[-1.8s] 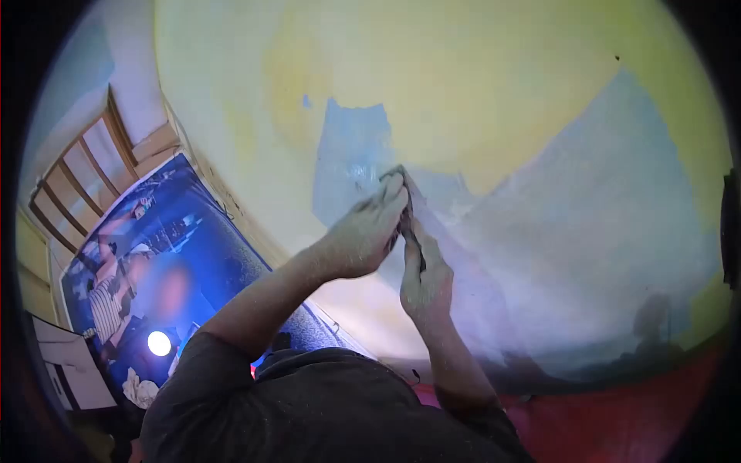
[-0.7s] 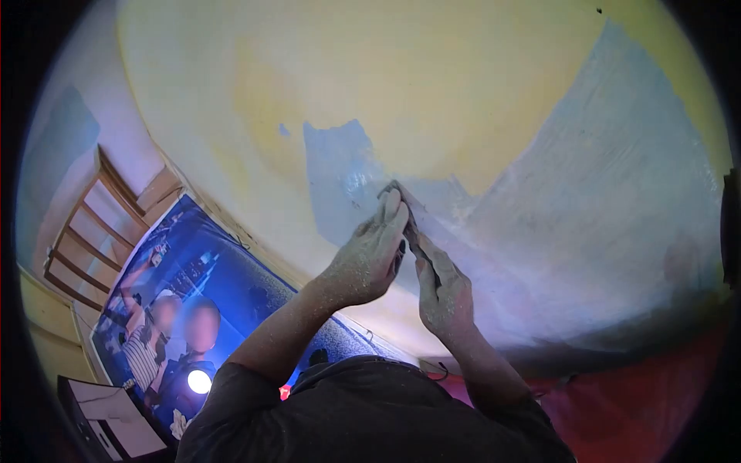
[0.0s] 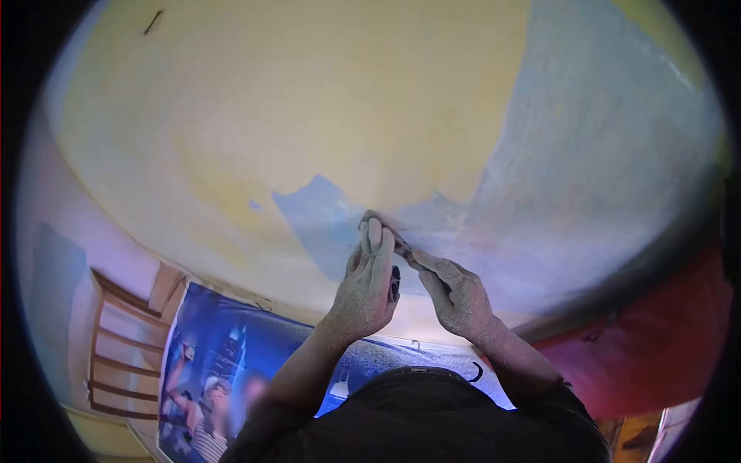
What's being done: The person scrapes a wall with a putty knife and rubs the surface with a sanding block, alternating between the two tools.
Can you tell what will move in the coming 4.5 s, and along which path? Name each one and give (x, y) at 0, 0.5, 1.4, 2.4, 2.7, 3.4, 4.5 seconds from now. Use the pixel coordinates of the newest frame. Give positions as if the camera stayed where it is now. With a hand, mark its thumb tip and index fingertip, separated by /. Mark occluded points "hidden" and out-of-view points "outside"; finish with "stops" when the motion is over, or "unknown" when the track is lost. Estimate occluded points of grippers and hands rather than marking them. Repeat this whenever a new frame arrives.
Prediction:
metal putty knife: (401, 247) (408, 279) (486, 286) (517, 263) (517, 264) (510, 262) (492, 267)
folded sandpaper block: (394, 284) (368, 296) (312, 236) (433, 226) (425, 215) (411, 280) (471, 290)
left hand: (387, 285)/(385, 232) (380, 296)/(366, 252) (327, 234)/(302, 225) (444, 235)/(432, 231) (432, 228)/(425, 222) (412, 288)/(407, 281) (465, 289)/(474, 246)
right hand: (426, 280)/(419, 252) (427, 305)/(426, 271) (503, 302)/(500, 282) (526, 276)/(530, 257) (531, 279)/(534, 260) (525, 281)/(526, 263) (507, 288)/(504, 264)

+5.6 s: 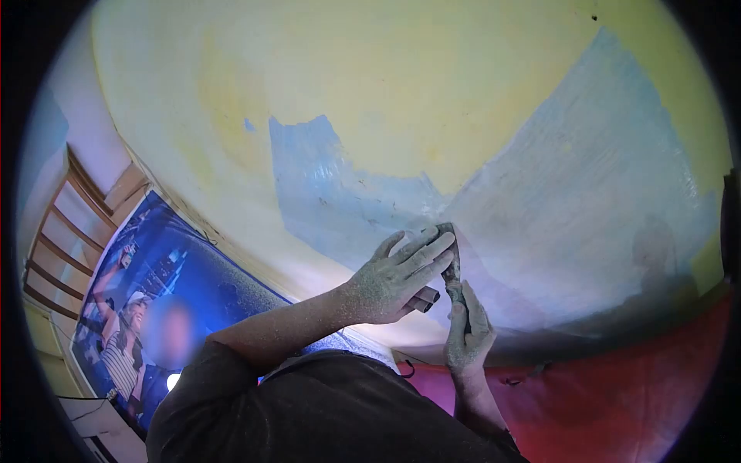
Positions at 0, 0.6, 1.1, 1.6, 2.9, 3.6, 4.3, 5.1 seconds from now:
metal putty knife: (453, 281) (449, 270) (439, 286) (427, 280) (418, 282) (423, 286) (428, 290) (418, 289)
folded sandpaper block: (421, 299) (420, 290) (413, 306) (403, 305) (398, 306) (402, 309) stops
left hand: (420, 296)/(447, 253) (417, 291)/(445, 244) (411, 307)/(437, 265) (404, 307)/(420, 265) (398, 303)/(411, 262) (400, 305)/(417, 265) (405, 310)/(420, 270) (401, 311)/(411, 271)
right hand: (458, 305)/(466, 281) (452, 299)/(463, 271) (441, 308)/(449, 286) (430, 308)/(440, 286) (422, 307)/(432, 283) (430, 311)/(439, 288) (430, 309)/(438, 286) (422, 311)/(429, 287)

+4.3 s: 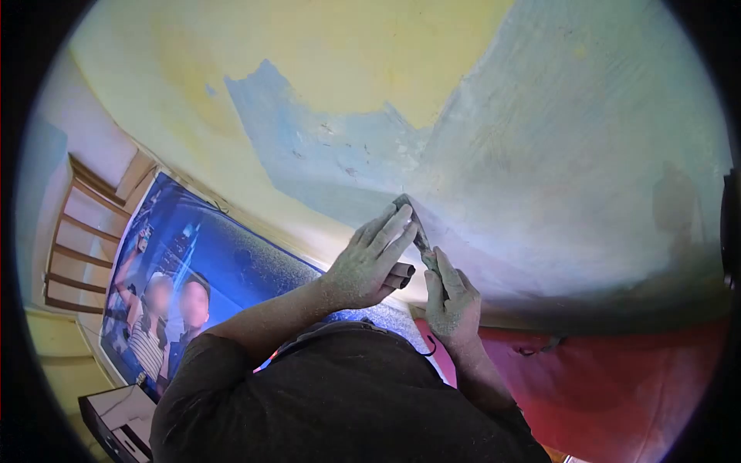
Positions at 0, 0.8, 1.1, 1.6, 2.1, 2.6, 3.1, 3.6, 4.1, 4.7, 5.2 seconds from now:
metal putty knife: (424, 248) (414, 246) (404, 229) (420, 223) (439, 224) (438, 216) (434, 219) (433, 218) (427, 204) (405, 182) (418, 208)
folded sandpaper block: (398, 275) (395, 275) (385, 262) (384, 251) (404, 250) (405, 245) (398, 244) (399, 248) (392, 235) (370, 215) (386, 238)
left hand: (399, 271)/(412, 225) (396, 273)/(402, 225) (387, 260)/(393, 206) (391, 247)/(408, 182) (407, 246)/(429, 184) (407, 242)/(430, 181) (399, 240)/(427, 180) (400, 244)/(428, 176) (394, 233)/(415, 157) (374, 214)/(385, 130) (393, 235)/(410, 162)
right hand: (427, 271)/(436, 244) (419, 272)/(427, 244) (412, 253)/(419, 230) (429, 259)/(441, 228) (441, 263)/(457, 218) (443, 259)/(452, 219) (442, 258)/(448, 221) (441, 263)/(449, 222) (433, 245)/(441, 202) (413, 222)/(424, 169) (428, 250)/(438, 203)

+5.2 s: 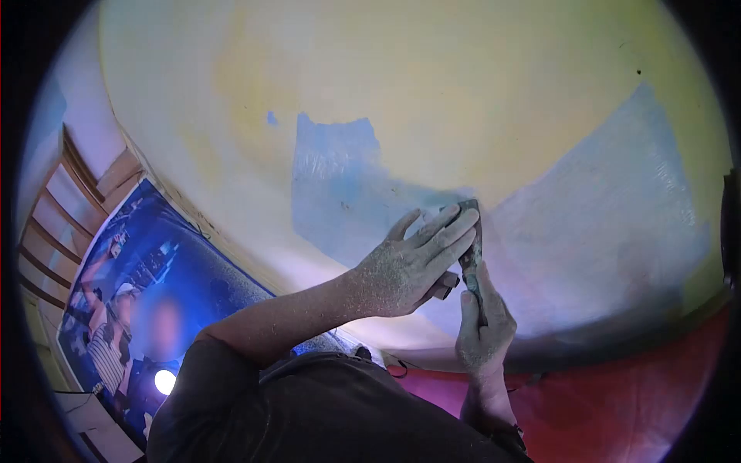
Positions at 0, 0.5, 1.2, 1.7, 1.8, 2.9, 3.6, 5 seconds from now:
metal putty knife: (469, 264) (466, 250) (461, 248) (453, 250) (457, 255) (444, 242) (440, 246) (430, 242)
folded sandpaper block: (443, 285) (439, 273) (433, 268) (427, 270) (428, 276) (420, 266) (414, 271) (406, 268)
left hand: (443, 283)/(472, 232) (437, 272)/(466, 217) (436, 267)/(461, 211) (428, 267)/(452, 211) (427, 272)/(453, 217) (417, 263)/(441, 208) (414, 268)/(433, 211) (406, 267)/(423, 210)
right hand: (470, 295)/(484, 261) (466, 282)/(479, 248) (462, 275)/(474, 239) (454, 279)/(465, 243) (457, 283)/(468, 248) (445, 269)/(455, 232) (440, 279)/(451, 241) (431, 272)/(440, 235)

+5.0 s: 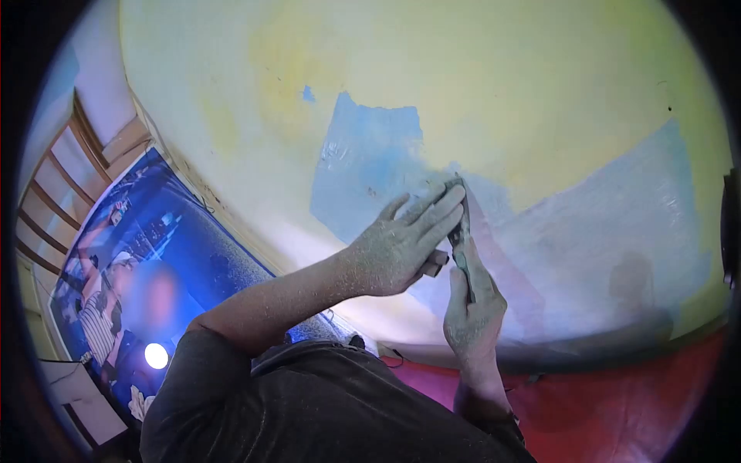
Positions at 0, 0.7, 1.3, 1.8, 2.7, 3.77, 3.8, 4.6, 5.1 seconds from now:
metal putty knife: (459, 240) (447, 235) (438, 220) (428, 212) (426, 197) (443, 227) (441, 224) (429, 212) (419, 188)
folded sandpaper block: (433, 263) (423, 256) (418, 246) (406, 237) (405, 225) (420, 258) (420, 256) (409, 244) (400, 219)
left hand: (431, 262)/(457, 208) (419, 253)/(443, 201) (416, 243)/(435, 187) (402, 233)/(421, 174) (401, 225)/(420, 165) (415, 251)/(440, 197) (414, 250)/(439, 195) (401, 237)/(432, 185) (393, 213)/(423, 154)
right hand: (456, 269)/(470, 234) (444, 259)/(458, 224) (439, 252)/(450, 217) (429, 242)/(439, 204) (430, 232)/(438, 198) (441, 266)/(457, 232) (440, 264)/(457, 229) (427, 252)/(443, 216) (416, 231)/(436, 193)

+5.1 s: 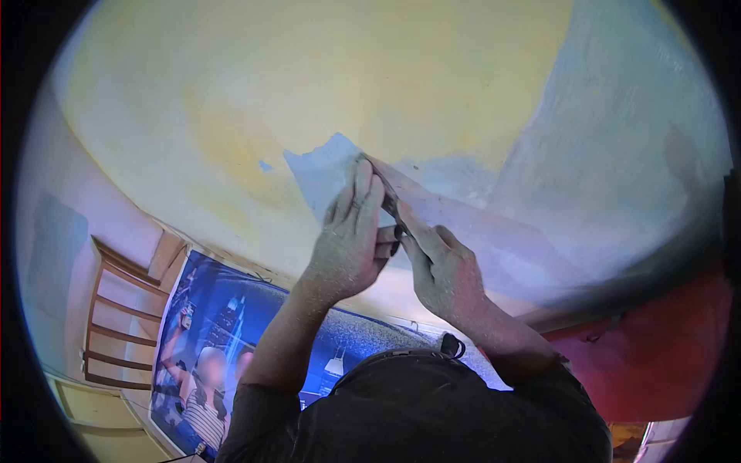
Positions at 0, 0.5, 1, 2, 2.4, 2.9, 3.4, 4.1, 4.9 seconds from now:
metal putty knife: (390, 205) (393, 210) (405, 217) (456, 299) (486, 289) (518, 288) (573, 246) (579, 253) (474, 263)
folded sandpaper block: (387, 242) (386, 245) (381, 250) (373, 257) (387, 262) (412, 184) (482, 161) (452, 247) (442, 299)
right hand: (407, 245)/(406, 203) (409, 250)/(407, 208) (417, 252)/(417, 211) (466, 319)/(472, 295) (499, 305)/(499, 286) (534, 308)/(536, 291) (572, 259)/(591, 244) (556, 267)/(568, 254) (460, 297)/(470, 288)

